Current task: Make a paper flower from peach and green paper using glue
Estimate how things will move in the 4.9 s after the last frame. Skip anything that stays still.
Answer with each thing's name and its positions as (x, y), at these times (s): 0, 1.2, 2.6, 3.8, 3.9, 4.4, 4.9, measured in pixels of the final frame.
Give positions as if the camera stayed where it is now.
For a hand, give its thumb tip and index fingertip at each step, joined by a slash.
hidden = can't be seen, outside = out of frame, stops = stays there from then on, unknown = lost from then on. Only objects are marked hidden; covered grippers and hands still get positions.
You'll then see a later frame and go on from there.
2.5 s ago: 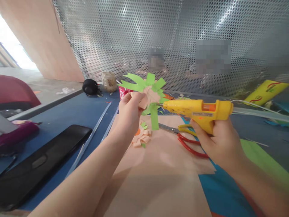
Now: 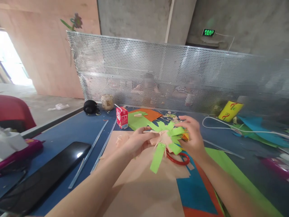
green and peach paper flower with green center: (166, 138) (167, 135) (171, 132) (179, 143) (179, 143) (177, 142) (169, 133)
left hand: (158, 133)/(154, 129) (158, 135)/(160, 115) (160, 131)/(158, 118) (162, 145)/(184, 142) (161, 144)/(185, 143) (159, 145)/(182, 141) (154, 125)/(154, 105)
right hand: (173, 135)/(176, 125) (175, 137)/(176, 132) (182, 138)/(183, 135) (189, 145)/(189, 142) (189, 145)/(189, 142) (186, 145)/(185, 143) (179, 137)/(181, 133)

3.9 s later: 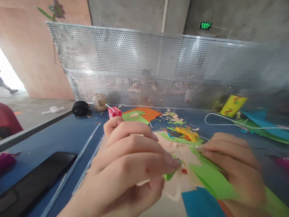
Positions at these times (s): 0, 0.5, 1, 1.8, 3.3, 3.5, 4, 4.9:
green and peach paper flower with green center: (186, 160) (183, 158) (169, 138) (161, 142) (168, 150) (178, 167) (179, 166) (165, 142)
right hand: (198, 158)/(200, 156) (195, 156)/(193, 155) (183, 144)/(186, 139) (171, 142)/(172, 142) (189, 151)/(188, 151) (196, 163)/(195, 165) (192, 165)/(190, 162) (175, 144)/(176, 139)

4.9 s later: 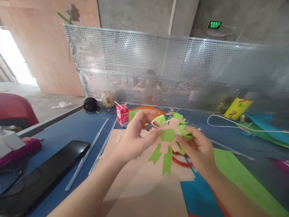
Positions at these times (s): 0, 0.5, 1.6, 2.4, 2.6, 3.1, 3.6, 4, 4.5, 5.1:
green and peach paper flower with green center: (168, 135) (164, 137) (163, 137) (163, 136) (164, 136) (160, 140) (159, 140) stops
left hand: (160, 130)/(157, 115) (149, 118)/(154, 115) (151, 119)/(150, 117) (149, 116)/(150, 116) (151, 120)/(150, 117) (154, 122)/(155, 121) (152, 121)/(152, 122) (157, 129)/(152, 122) (157, 130)/(154, 121) (158, 131)/(156, 119)
right hand: (177, 138)/(178, 134) (173, 138)/(176, 137) (172, 137)/(176, 140) (172, 136)/(175, 139) (172, 136)/(177, 140) (169, 139)/(170, 138) stops

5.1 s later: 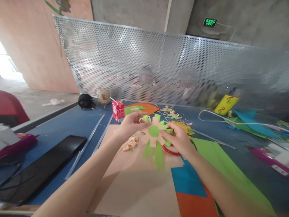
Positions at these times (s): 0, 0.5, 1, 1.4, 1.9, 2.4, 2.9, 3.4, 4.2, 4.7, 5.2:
green and peach paper flower with green center: (154, 131) (154, 131) (161, 121) (155, 120) (157, 123) (157, 124) (158, 123) (160, 121) (159, 123) (161, 120) (161, 119)
left hand: (151, 124)/(150, 114) (146, 116)/(137, 102) (146, 117)/(147, 121) (152, 125)/(150, 126) (154, 128)/(153, 129) (150, 121)/(146, 115) (150, 120)/(149, 120) (144, 114)/(145, 120) (145, 118)/(144, 111) (135, 110)/(132, 108) (147, 120)/(148, 115)
right hand: (162, 131)/(164, 132) (162, 130)/(164, 131) (168, 123)/(168, 124) (164, 127)/(163, 125) (163, 126)/(163, 125) (165, 127)/(165, 124) (165, 127)/(165, 124) (166, 126)/(167, 124) (166, 127)/(166, 125) (167, 126)/(167, 123) (167, 125)/(168, 123)

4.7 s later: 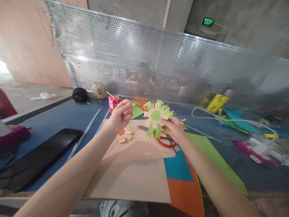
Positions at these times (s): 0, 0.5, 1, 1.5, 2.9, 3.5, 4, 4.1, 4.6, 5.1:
green and peach paper flower with green center: (156, 115) (156, 114) (155, 116) (157, 114) (153, 119) (153, 118) (156, 114) (158, 113) (166, 108) (160, 119)
left hand: (131, 104)/(128, 103) (142, 114)/(144, 110) (147, 120)/(146, 114) (130, 101)/(129, 100) (144, 117)/(145, 109) (143, 117)/(144, 107) (143, 116)/(144, 108) (144, 118)/(146, 111) (149, 135)/(154, 127) (145, 120)/(145, 118)
right hand: (161, 120)/(161, 118) (162, 119)/(162, 118) (160, 120)/(161, 118) (162, 119)/(163, 118) (158, 123)/(159, 121) (159, 122)/(159, 119) (162, 119)/(162, 117) (163, 118)/(162, 116) (169, 115)/(171, 111) (172, 119)/(169, 118)

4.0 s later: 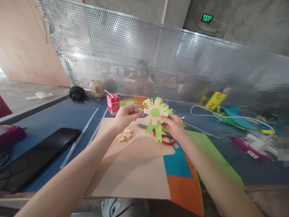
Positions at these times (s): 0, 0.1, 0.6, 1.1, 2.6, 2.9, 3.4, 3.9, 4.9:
green and peach paper flower with green center: (155, 112) (157, 111) (165, 105) (159, 117) (162, 107) (161, 110) (154, 119) stops
left hand: (142, 114)/(143, 106) (143, 116)/(145, 109) (148, 133)/(153, 125) (144, 118)/(144, 116) (143, 108)/(143, 110) (139, 105)/(140, 102) (141, 106)/(143, 102) (142, 109)/(143, 103) (149, 121)/(152, 118)
right hand: (161, 117)/(161, 115) (162, 116)/(162, 114) (168, 112)/(170, 109) (171, 117)/(168, 116) (166, 112)/(168, 109) (166, 114)/(167, 111) (162, 119)/(161, 115) (161, 119)/(160, 116) (161, 120)/(162, 119)

